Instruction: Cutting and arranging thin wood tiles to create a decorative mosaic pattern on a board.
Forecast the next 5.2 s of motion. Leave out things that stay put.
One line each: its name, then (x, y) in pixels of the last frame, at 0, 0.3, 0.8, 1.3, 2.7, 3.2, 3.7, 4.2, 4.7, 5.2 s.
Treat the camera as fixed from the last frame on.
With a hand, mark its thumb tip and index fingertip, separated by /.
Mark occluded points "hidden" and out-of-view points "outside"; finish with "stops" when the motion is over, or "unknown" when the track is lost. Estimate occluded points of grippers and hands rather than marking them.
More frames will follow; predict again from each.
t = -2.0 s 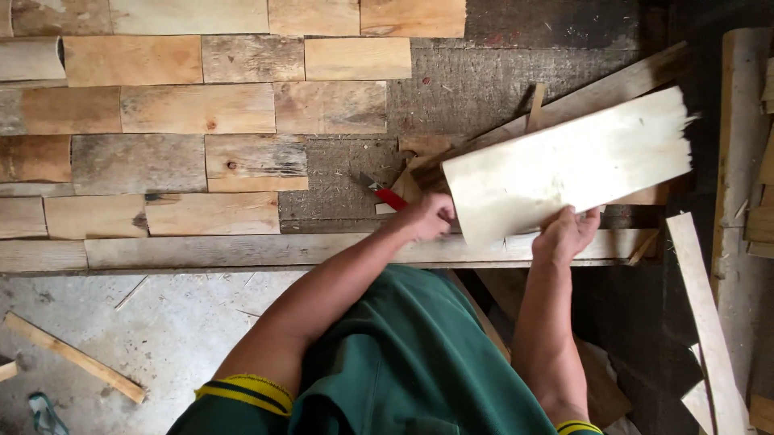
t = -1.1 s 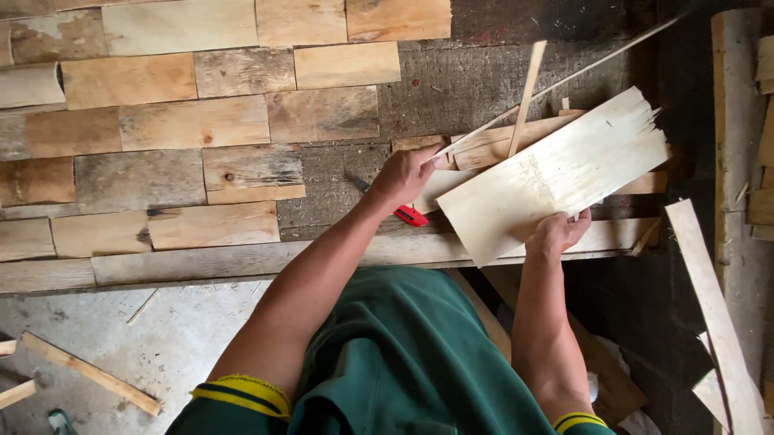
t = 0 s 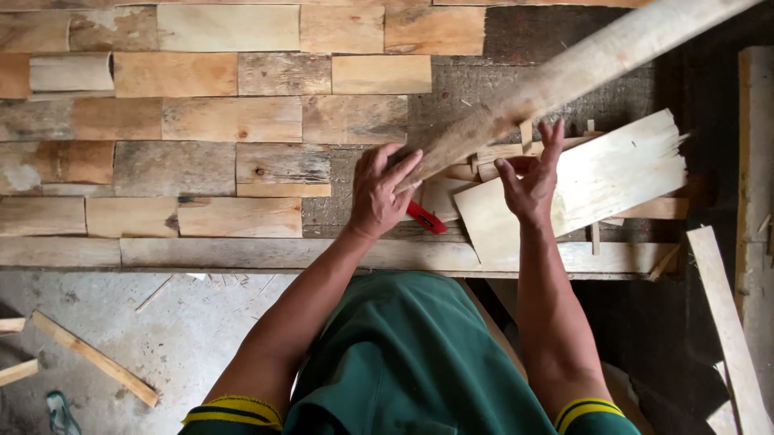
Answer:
wide pale veneer sheet: (573, 187) (573, 187) (573, 187) (573, 187) (573, 187) (560, 180) (633, 163) (559, 126) (443, 106) (387, 104)
long weathered wooden plank: (580, 70) (556, 78) (456, 99) (347, 128) (207, 103) (208, 118) stops
short thin wood strip: (526, 135) (532, 163) (523, 176) (520, 164) (520, 164) (520, 164) hidden hidden hidden hidden
grey-white rectangular wood tile: (441, 197) (441, 197) (441, 197) (441, 197) (441, 197) (441, 197) (441, 197) (450, 193) (460, 189) (467, 193)
left hand: (414, 181)/(419, 150) (398, 201)/(392, 166) (334, 247)/(318, 212) (294, 263)/(269, 231) (217, 207)/(187, 190) (322, 189)/(305, 170) (414, 193)/(421, 174) (426, 174)/(418, 163) (343, 155)/(339, 145) (309, 152)/(307, 141)
right hand: (502, 155)/(567, 121) (533, 148)/(531, 145) (478, 173)/(480, 156) (327, 193)/(322, 193) (454, 207)/(456, 200) (533, 216)/(559, 222) (616, 196)/(621, 194) (543, 169)/(555, 166) (479, 212)/(494, 176) (495, 216)/(507, 181)

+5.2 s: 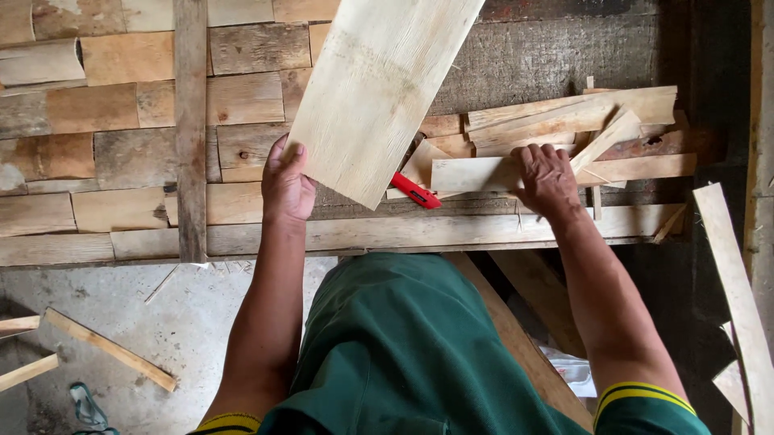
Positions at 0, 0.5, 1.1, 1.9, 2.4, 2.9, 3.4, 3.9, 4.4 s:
wide pale veneer sheet: (385, 79) (408, 86) (386, 78) (412, 84) (463, 99) (471, 109) (477, 113) (489, 125) (498, 122)
grey-white rectangular wood tile: (478, 174) (556, 104) (576, 110) (576, 110) (576, 110) (576, 110) (576, 110) (576, 110) hidden
long thin pale wood strip: (445, 195) (445, 195) (473, 184) (639, 75) (580, 122) stops
narrow splintered veneer offcut: (601, 144) (601, 144) (601, 144) (601, 144) (607, 178) (597, 187) (623, 192) (613, 187) (594, 168)
left hand: (301, 146)/(297, 132) (322, 146)/(319, 131) (311, 143)/(306, 128) (326, 150)/(325, 137) (359, 167)/(358, 153) (363, 174)/(362, 160) (368, 175)/(367, 162) (394, 174)/(393, 164) (411, 165)/(402, 154)
right hand: (510, 195)/(522, 156) (570, 139)/(619, 88) (523, 169)/(522, 168) (606, 148)/(610, 149) (572, 167)/(623, 173) (570, 179)/(613, 178) (607, 175)/(613, 181) (594, 171)/(600, 176) (609, 148)/(592, 138)

